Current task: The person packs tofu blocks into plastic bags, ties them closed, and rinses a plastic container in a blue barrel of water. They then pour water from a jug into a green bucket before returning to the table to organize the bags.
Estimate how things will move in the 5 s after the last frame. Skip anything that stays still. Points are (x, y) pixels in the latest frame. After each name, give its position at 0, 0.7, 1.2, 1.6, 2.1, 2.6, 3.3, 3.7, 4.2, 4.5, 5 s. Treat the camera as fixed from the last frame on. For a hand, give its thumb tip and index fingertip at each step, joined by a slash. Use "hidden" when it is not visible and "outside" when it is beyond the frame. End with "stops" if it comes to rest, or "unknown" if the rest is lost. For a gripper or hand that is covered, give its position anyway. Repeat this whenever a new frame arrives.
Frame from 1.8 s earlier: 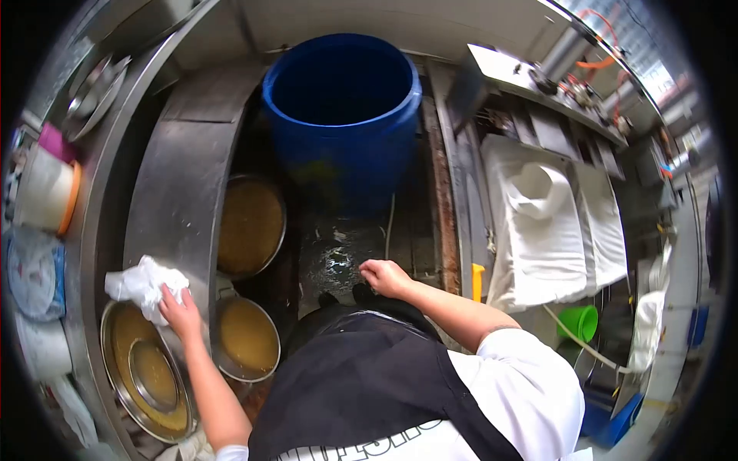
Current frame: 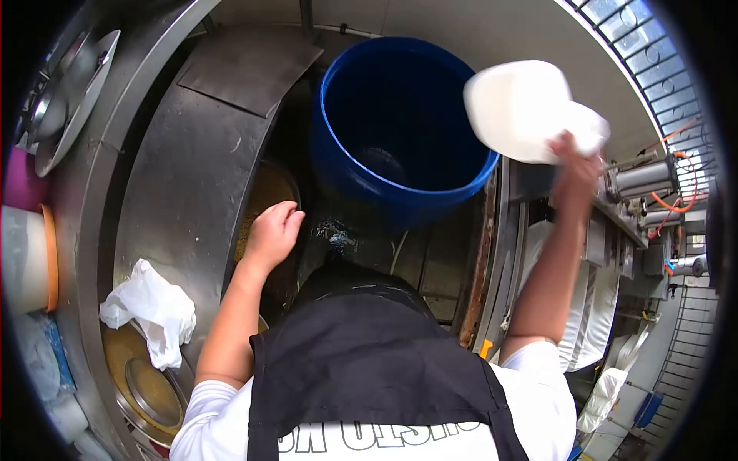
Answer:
white cut-open plastic jug: (528, 111) (411, 181) (368, 164) (386, 116) (349, 168) (397, 128) (363, 174) (370, 142) (360, 186) (268, 234) (300, 325)
left hand: (300, 211)/(294, 202) (264, 290)/(265, 292) (294, 281)/(293, 283) (294, 210)/(276, 209) (256, 176)/(275, 164) (262, 193)/(218, 187) (270, 202)/(223, 183) (236, 269)/(201, 264) (254, 326)/(257, 324) (270, 330)/(271, 320) (269, 368)/(275, 366)
right hand: (552, 141)/(557, 136) (383, 180)/(388, 169) (356, 149)/(362, 147) (389, 101)/(393, 98) (268, 172)/(272, 149) (377, 114)/(380, 102) (349, 168)/(353, 159) (372, 138)/(372, 132) (293, 184)/(266, 156) (212, 183)/(203, 155) (243, 351)/(216, 331)

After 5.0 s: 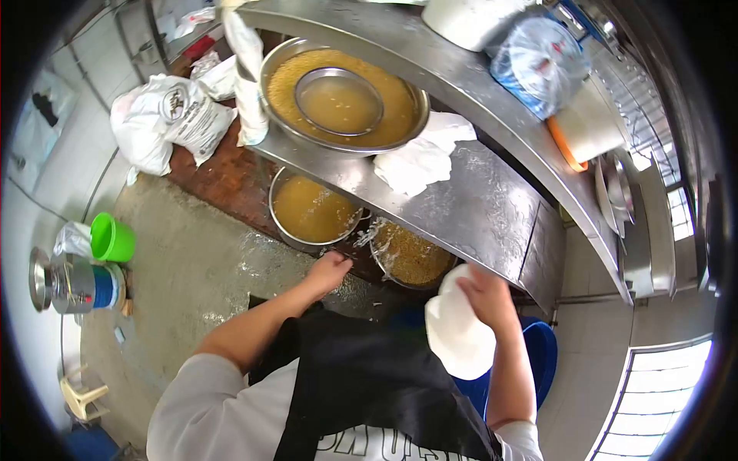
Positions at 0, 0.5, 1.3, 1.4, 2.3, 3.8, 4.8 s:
white cut-open plastic jug: (460, 325) (414, 237) (501, 391) (485, 388) hidden (182, 229) (60, 144)
left hand: (349, 258)/(343, 263) (311, 155)/(313, 157) (278, 314)/(267, 316) (300, 300)/(290, 303) (331, 297)/(321, 299) (148, 261)/(153, 265) (72, 233)/(75, 239)
right hand: (461, 279)/(471, 257) (441, 213)/(449, 185) (519, 363)/(525, 368) (497, 367)/(504, 372) (456, 342)/(454, 340) (159, 215)/(157, 191) (66, 139)/(76, 129)

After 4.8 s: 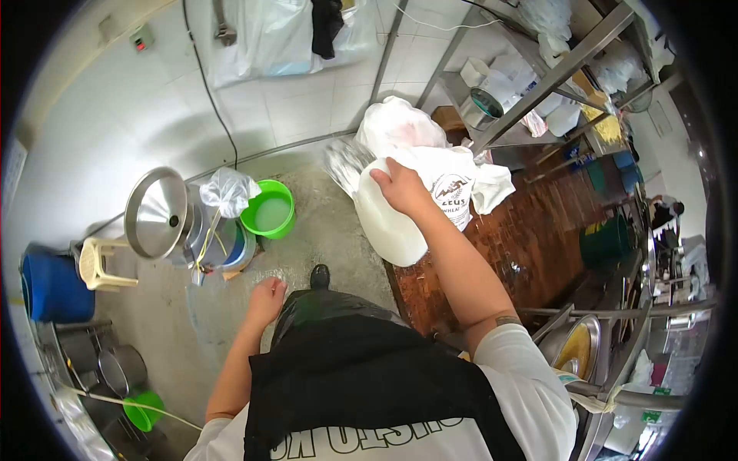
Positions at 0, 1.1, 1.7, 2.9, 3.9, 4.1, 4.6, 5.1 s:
small white plastic bag of tofu: (548, 439) (548, 439) (548, 439) (548, 439) (554, 436) (544, 457) outside outside
white cut-open plastic jug: (390, 216) (388, 274) (439, 346) outside outside outside outside hidden
left hand: (284, 282)/(279, 285) (306, 233)/(300, 233) (396, 256)/(389, 252) (402, 416)/(406, 409) (532, 450)/(532, 449) outside outside outside
right hand: (375, 170)/(390, 163) (423, 287)/(421, 282) (477, 353)/(472, 360) outside outside outside outside outside

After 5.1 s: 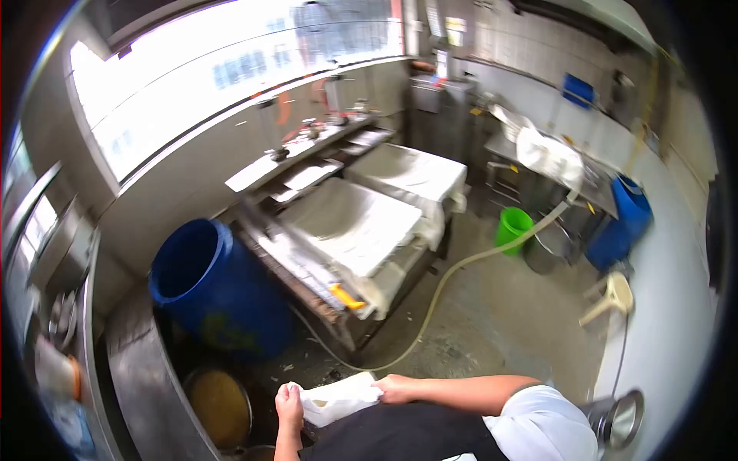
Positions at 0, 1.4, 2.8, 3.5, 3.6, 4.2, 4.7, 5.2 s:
small white plastic bag of tofu: (336, 399) (548, 192) (526, 114) (516, 137) stops
left hand: (295, 383)/(299, 385) (544, 204)/(542, 197) (520, 127)/(516, 123) (501, 137)/(497, 144) (501, 140)/(500, 150) (498, 148)/(495, 153) (491, 143)/(488, 147) (472, 127)/(470, 131)
right hand: (378, 396)/(370, 389) (548, 192)/(543, 186) (553, 164)/(552, 168) (584, 170)/(578, 178) (584, 170)/(579, 177) (586, 157)/(585, 162) (543, 137)/(541, 140) (498, 147)/(498, 153)

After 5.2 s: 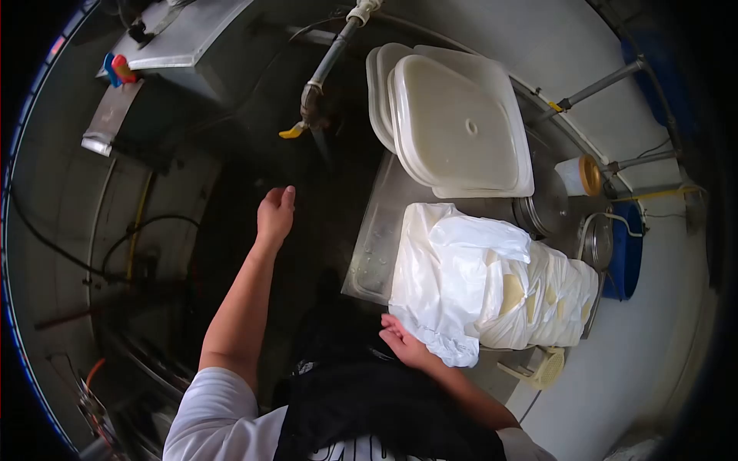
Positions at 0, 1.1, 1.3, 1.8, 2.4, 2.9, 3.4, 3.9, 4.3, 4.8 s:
stack of white plastic lids: (459, 124) (459, 124) (459, 124) (459, 124) (459, 124) (459, 124) (459, 124) (461, 89) (467, 100) (458, 106)
left hand: (293, 186)/(291, 193) (370, 147)/(363, 155) (330, 179)/(343, 196) (280, 110)/(285, 123) (414, 371)/(406, 362) (396, 304)/(386, 293) (409, 231)/(387, 227) (422, 103)/(415, 94) (427, 98)/(416, 83) (448, 155)/(435, 155)
right hand: (380, 334)/(380, 319) (344, 313)/(355, 277) (344, 318)/(356, 275) (357, 327)/(357, 302) (445, 396)/(451, 386) (462, 392)/(468, 380) (468, 377)/(476, 364) (469, 386)/(477, 376) (461, 389)/(468, 380) (459, 384)/(468, 374)

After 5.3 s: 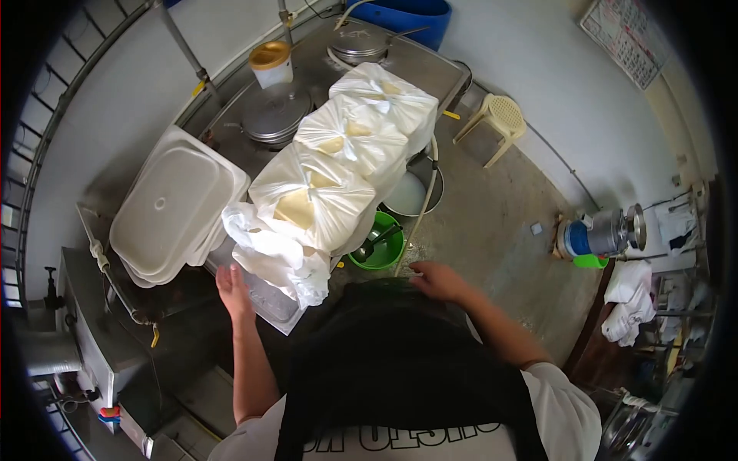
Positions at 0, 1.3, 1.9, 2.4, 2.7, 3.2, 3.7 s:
left hand: (233, 263)/(222, 265) (453, 143)/(441, 115) (410, 87)/(379, 77) (399, 83)/(369, 80) (371, 109)/(336, 114) (350, 150)/(315, 172) (374, 121)/(343, 121)
right hand: (412, 277)/(412, 262) (517, 245)/(517, 241) (528, 169)/(526, 168) (509, 156)/(506, 152) (515, 156)/(512, 154) (515, 153)/(513, 153) (521, 153)/(520, 153)

